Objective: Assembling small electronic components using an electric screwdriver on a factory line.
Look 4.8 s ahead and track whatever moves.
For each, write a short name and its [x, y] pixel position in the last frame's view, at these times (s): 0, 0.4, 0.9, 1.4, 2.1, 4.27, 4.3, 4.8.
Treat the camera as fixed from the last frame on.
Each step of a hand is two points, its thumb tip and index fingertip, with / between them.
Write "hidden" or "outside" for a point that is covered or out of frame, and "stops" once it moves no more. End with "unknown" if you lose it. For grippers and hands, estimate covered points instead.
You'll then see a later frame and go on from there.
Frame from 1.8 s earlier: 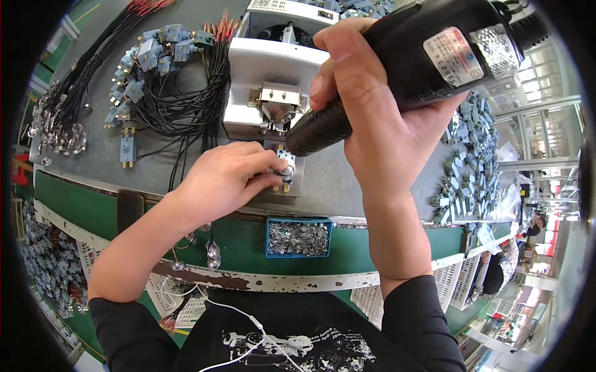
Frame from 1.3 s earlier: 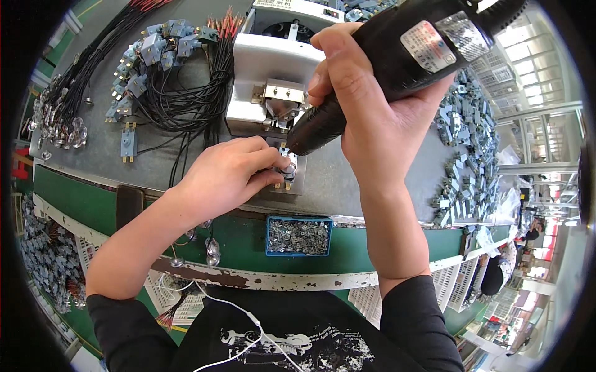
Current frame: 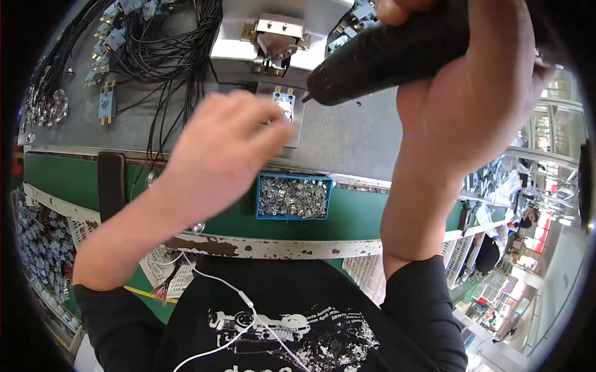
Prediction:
black electric screwdriver: [428, 46] [436, 9] outside outside [461, 58] [439, 26] stops
blue thermostat switch with capsule and wire: [283, 108] [283, 108] [283, 108] [283, 108] [283, 108] outside outside hidden
left hand: [269, 154]/[282, 139] [278, 212]/[285, 205] [278, 214]/[283, 207] [276, 191]/[286, 184] [268, 138]/[267, 123] [92, 71]/[92, 51] unknown

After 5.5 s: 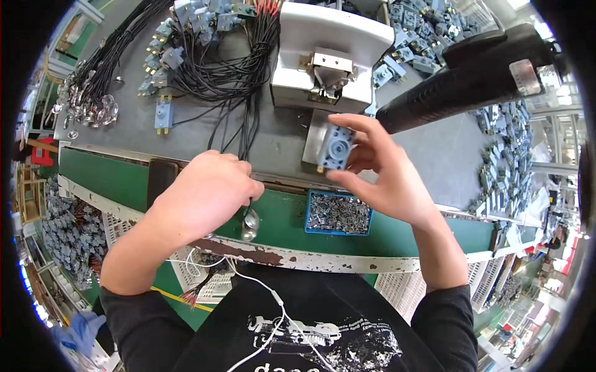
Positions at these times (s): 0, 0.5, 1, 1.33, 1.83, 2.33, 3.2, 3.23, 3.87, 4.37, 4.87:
black electric screwdriver: [466, 79] [466, 79] [466, 79] [466, 79] [466, 79] [466, 79] [466, 79] [466, 79] [456, 45] [467, 42] [398, 2]
round metal capsule with black wire: [250, 223] [294, 253] [325, 240] [348, 207] [379, 155] [362, 184] [324, 180] [326, 168] [330, 144] [335, 145] [339, 146]
left hand: [239, 202]/[247, 194] [266, 194]/[277, 182] [290, 176]/[303, 166] [294, 175]/[311, 168] [316, 178]/[328, 166] [306, 189]/[318, 178] [300, 193]/[310, 183] [303, 185]/[312, 172] [315, 151]/[321, 139] [323, 159]/[324, 143] [323, 160]/[320, 143]
right hand: [333, 178]/[333, 114] [333, 161]/[331, 113] [307, 251]/[304, 191] [346, 205]/[339, 185] [375, 166]/[387, 136] [353, 204]/[348, 165] [337, 211]/[332, 196] [348, 200]/[345, 185] [397, 6]/outside outside outside

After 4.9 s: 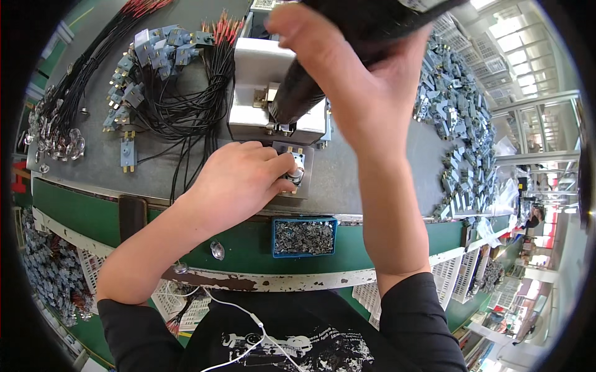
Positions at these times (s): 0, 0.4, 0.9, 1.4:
black electric screwdriver: [349, 33] [383, 55] [393, 75] [384, 80]
right hand: [272, 32]/outside [316, 36]/outside [318, 74]/[350, 48] [300, 82]/[339, 45]

